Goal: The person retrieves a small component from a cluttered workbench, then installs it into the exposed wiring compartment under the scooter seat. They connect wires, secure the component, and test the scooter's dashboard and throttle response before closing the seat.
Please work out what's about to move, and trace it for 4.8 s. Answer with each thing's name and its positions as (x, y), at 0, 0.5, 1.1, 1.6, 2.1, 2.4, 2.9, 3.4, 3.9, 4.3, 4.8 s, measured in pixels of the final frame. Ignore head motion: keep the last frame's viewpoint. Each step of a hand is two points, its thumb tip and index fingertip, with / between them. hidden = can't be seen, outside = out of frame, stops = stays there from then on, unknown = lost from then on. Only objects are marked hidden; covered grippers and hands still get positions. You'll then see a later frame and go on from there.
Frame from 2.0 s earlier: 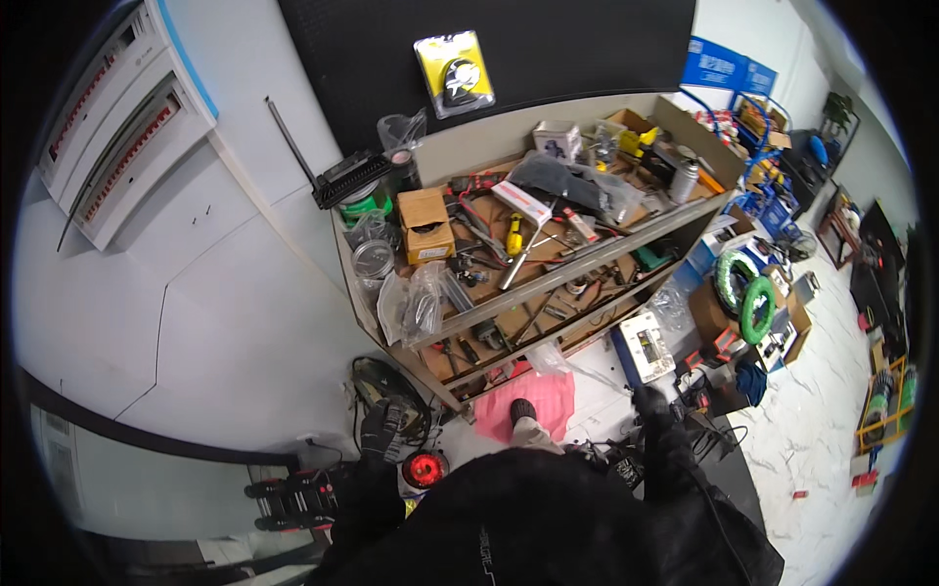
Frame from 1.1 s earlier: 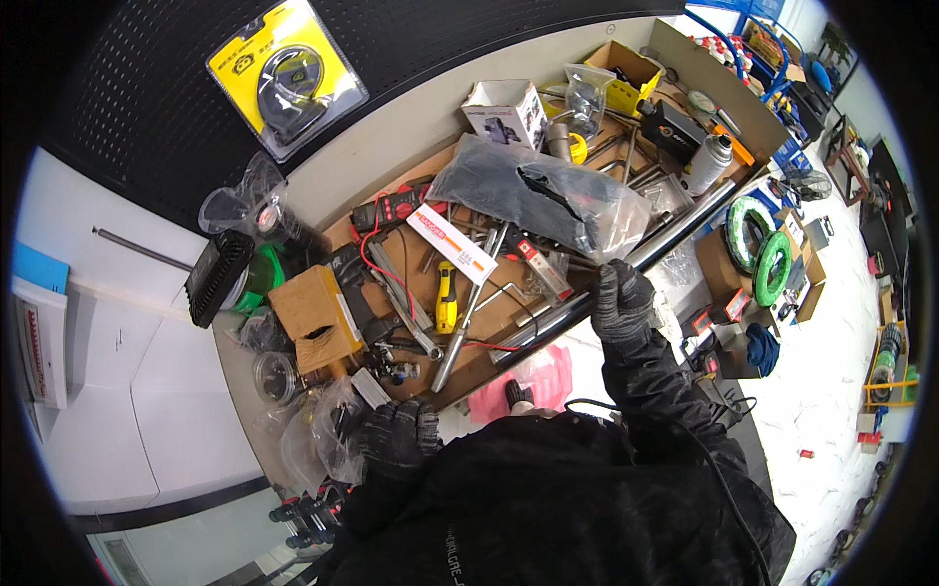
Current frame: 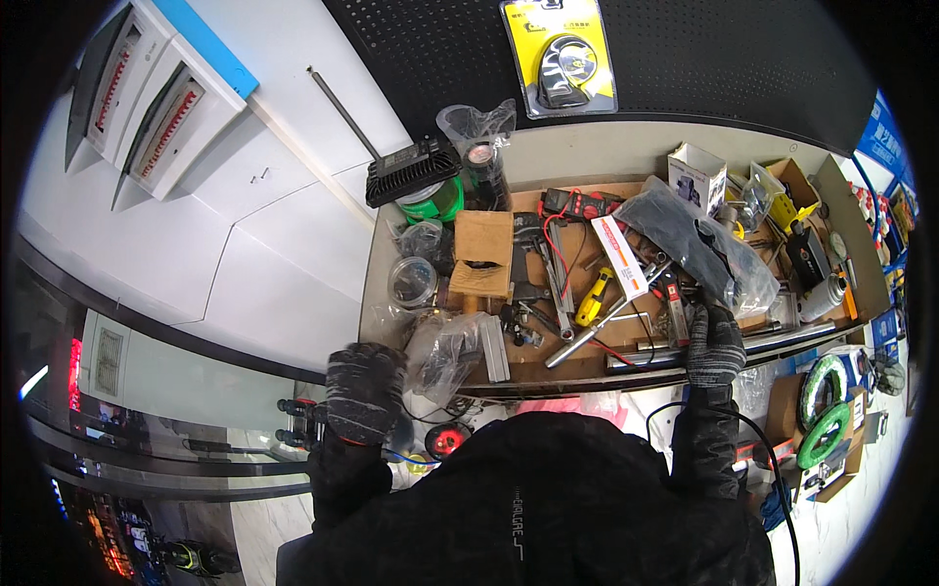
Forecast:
clear plastic bag of brass terminals: (393, 316) (393, 316) (426, 301) (551, 326) (572, 311) (567, 329) (564, 364) (562, 369) (577, 370) (577, 373) (588, 359)
left hand: (398, 373)/(395, 357) (395, 326)/(386, 299) (389, 284)/(404, 275) (534, 266)/(557, 224) (521, 295)/(531, 273) (547, 325)/(536, 313) (559, 347)/(561, 338) (553, 366)/(556, 354) (562, 381)/(563, 365) (549, 357)/(547, 346) (579, 343)/(578, 328)
right hand: (703, 312)/(710, 296) (703, 311)/(708, 298) (702, 312)/(706, 304) (576, 357)/(595, 275) (577, 349)/(576, 325) (572, 355)/(576, 331) (587, 348)/(583, 330) (578, 364)/(571, 345) (573, 380)/(568, 375) (604, 375)/(605, 357) (587, 365)/(592, 351)

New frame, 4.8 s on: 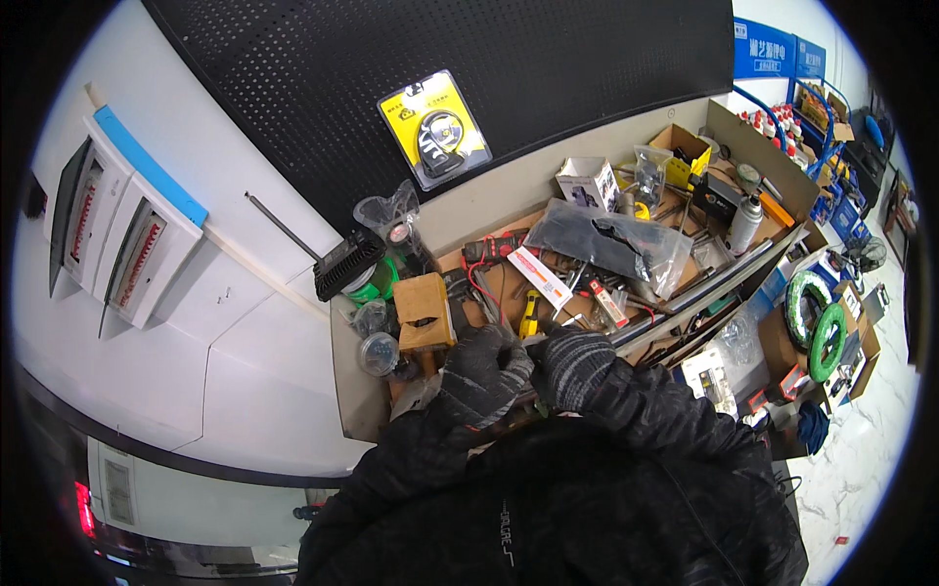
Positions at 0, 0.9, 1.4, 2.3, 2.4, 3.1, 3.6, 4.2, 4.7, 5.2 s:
clear plastic bag of brass terminals: (531, 366) (515, 312) (524, 321) (529, 338) (527, 339) (522, 356) (530, 363) (564, 354) (568, 351) (535, 350)
left hand: (518, 356)/(513, 344) (479, 329)/(510, 320) (481, 342)/(478, 314) (495, 362)/(492, 341) (497, 362)/(492, 343) (501, 371)/(499, 355) (515, 373)/(509, 355) (538, 358)/(540, 345) (541, 345)/(549, 334) (509, 362)/(511, 348)
right hand: (537, 374)/(539, 361) (529, 326)/(508, 302) (557, 318)/(546, 306) (539, 342)/(522, 316) (541, 342)/(524, 317) (541, 357)/(526, 342) (548, 365)/(533, 347) (580, 368)/(566, 343) (584, 367)/(574, 350) (549, 345)/(539, 320)

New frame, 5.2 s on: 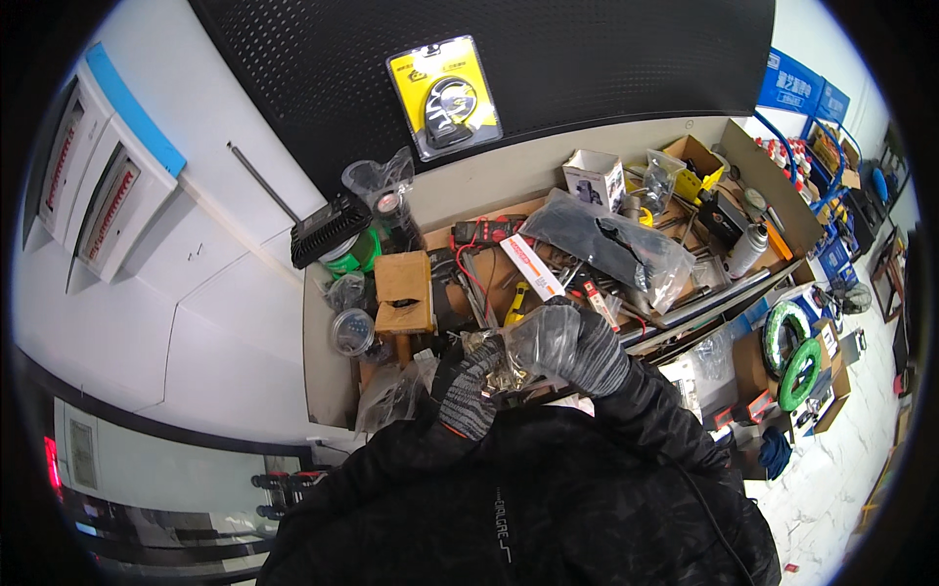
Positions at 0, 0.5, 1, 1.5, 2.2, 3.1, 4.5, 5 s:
clear plastic bag of brass terminals: (522, 349) (512, 353) (513, 360) (509, 381) (496, 392) (508, 386) (507, 398) (503, 396)
left hand: (492, 357)/(495, 342) (496, 394)/(483, 356) (474, 387)/(478, 363) (489, 396)/(493, 380) (486, 406)/(486, 384) (455, 402)/(474, 378) (479, 410)/(489, 382) (471, 407)/(477, 372)
right hand: (539, 346)/(531, 318) (541, 337)/(528, 318) (603, 320)/(577, 323) (529, 385)/(523, 358) (520, 405)/(509, 378) (538, 395)/(516, 374) (524, 412)/(509, 384) (518, 415)/(503, 383)

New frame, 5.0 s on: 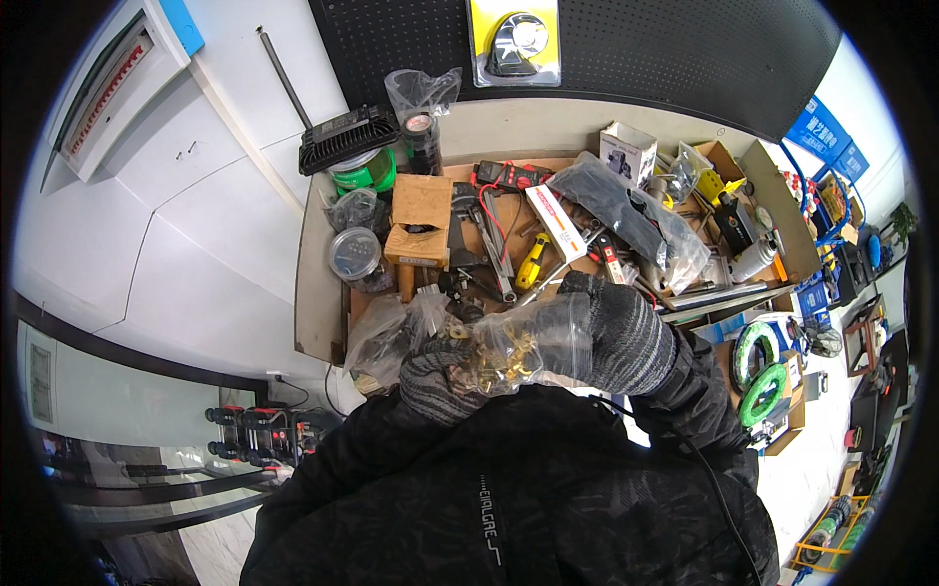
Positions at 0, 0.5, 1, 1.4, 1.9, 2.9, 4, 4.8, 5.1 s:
clear plastic bag of brass terminals: (522, 346) (517, 352) (516, 346) (514, 343) (509, 329) (489, 310) (339, 293) (349, 274) (349, 274)
left hand: (482, 353)/(488, 317) (474, 348)/(492, 335) (474, 345)/(503, 331) (493, 356)/(496, 336) (496, 360)/(491, 327) (482, 342)/(472, 311) (309, 395)/(328, 381) (397, 410)/(408, 401) (412, 444)/(412, 454)
right hand: (543, 367)/(532, 329) (549, 364)/(545, 326) (544, 359)/(536, 324) (550, 352)/(542, 326) (551, 342)/(531, 307) (513, 314)/(482, 286) (320, 259)/(321, 243) (537, 405)/(541, 395) (581, 564)/(586, 558)

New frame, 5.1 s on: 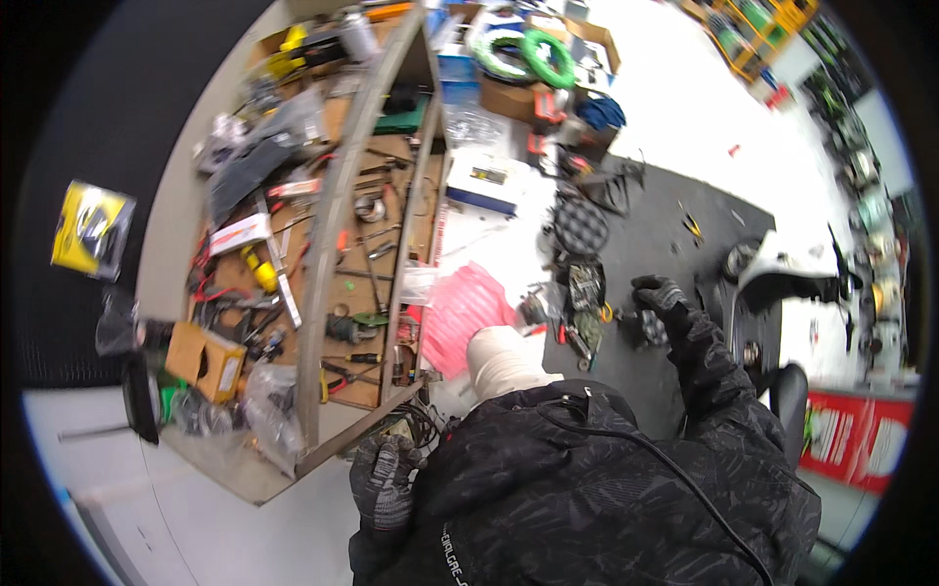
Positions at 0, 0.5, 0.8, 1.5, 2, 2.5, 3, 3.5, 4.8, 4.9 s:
left hand: (383, 443)/(397, 446) (553, 349)/(552, 350) (689, 302)/(689, 302) (774, 263)/(773, 263) (774, 279)/(770, 282) (716, 316)/(710, 316) (676, 330)/(671, 330) (691, 348)/(688, 349) (719, 337)/(717, 342) (721, 337)/(719, 342)
right hand: (635, 293)/(631, 286) (629, 451)/(632, 448) (639, 455)/(638, 455) (737, 384)/(738, 381) (767, 363)/(767, 364) (705, 373)/(704, 372) (712, 352)/(711, 351) (741, 348)/(742, 347) (731, 354)/(731, 353) (730, 353)/(730, 353)

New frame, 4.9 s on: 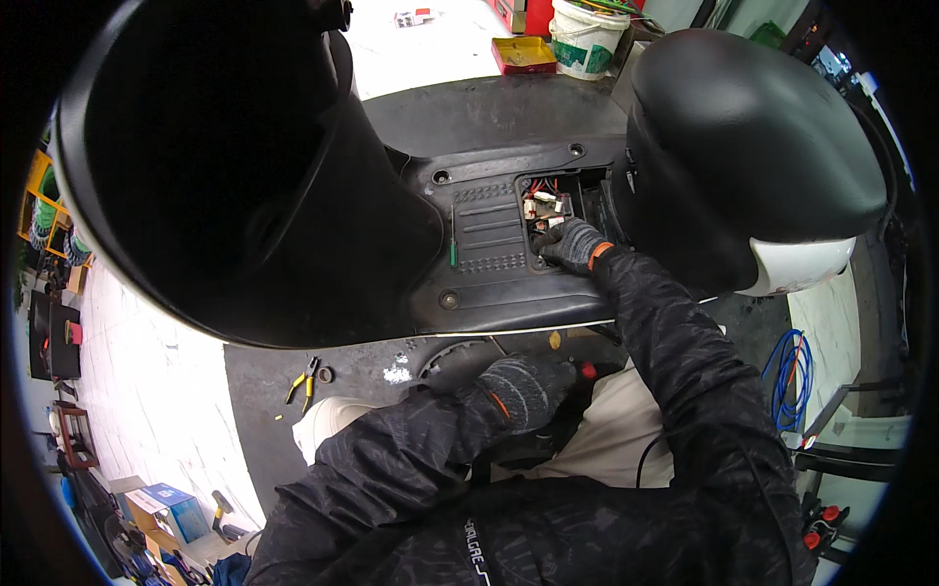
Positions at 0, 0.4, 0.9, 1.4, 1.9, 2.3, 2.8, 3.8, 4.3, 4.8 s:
left hand: (559, 396)/(566, 379) (555, 387)/(559, 372) (552, 381)/(559, 367) (546, 385)/(556, 368) (543, 387)/(549, 372) (540, 385)/(544, 373) (543, 385)/(542, 374) (539, 379)/(540, 370) stops
right hand: (545, 253)/(540, 248) (548, 259)/(545, 253) (552, 260)/(557, 259) (555, 259)/(556, 254) (549, 262)/(551, 258) (545, 258)/(550, 252) (548, 261)/(550, 256) (550, 260)/(539, 256) (538, 250)/(540, 250) (548, 249)/(548, 246)

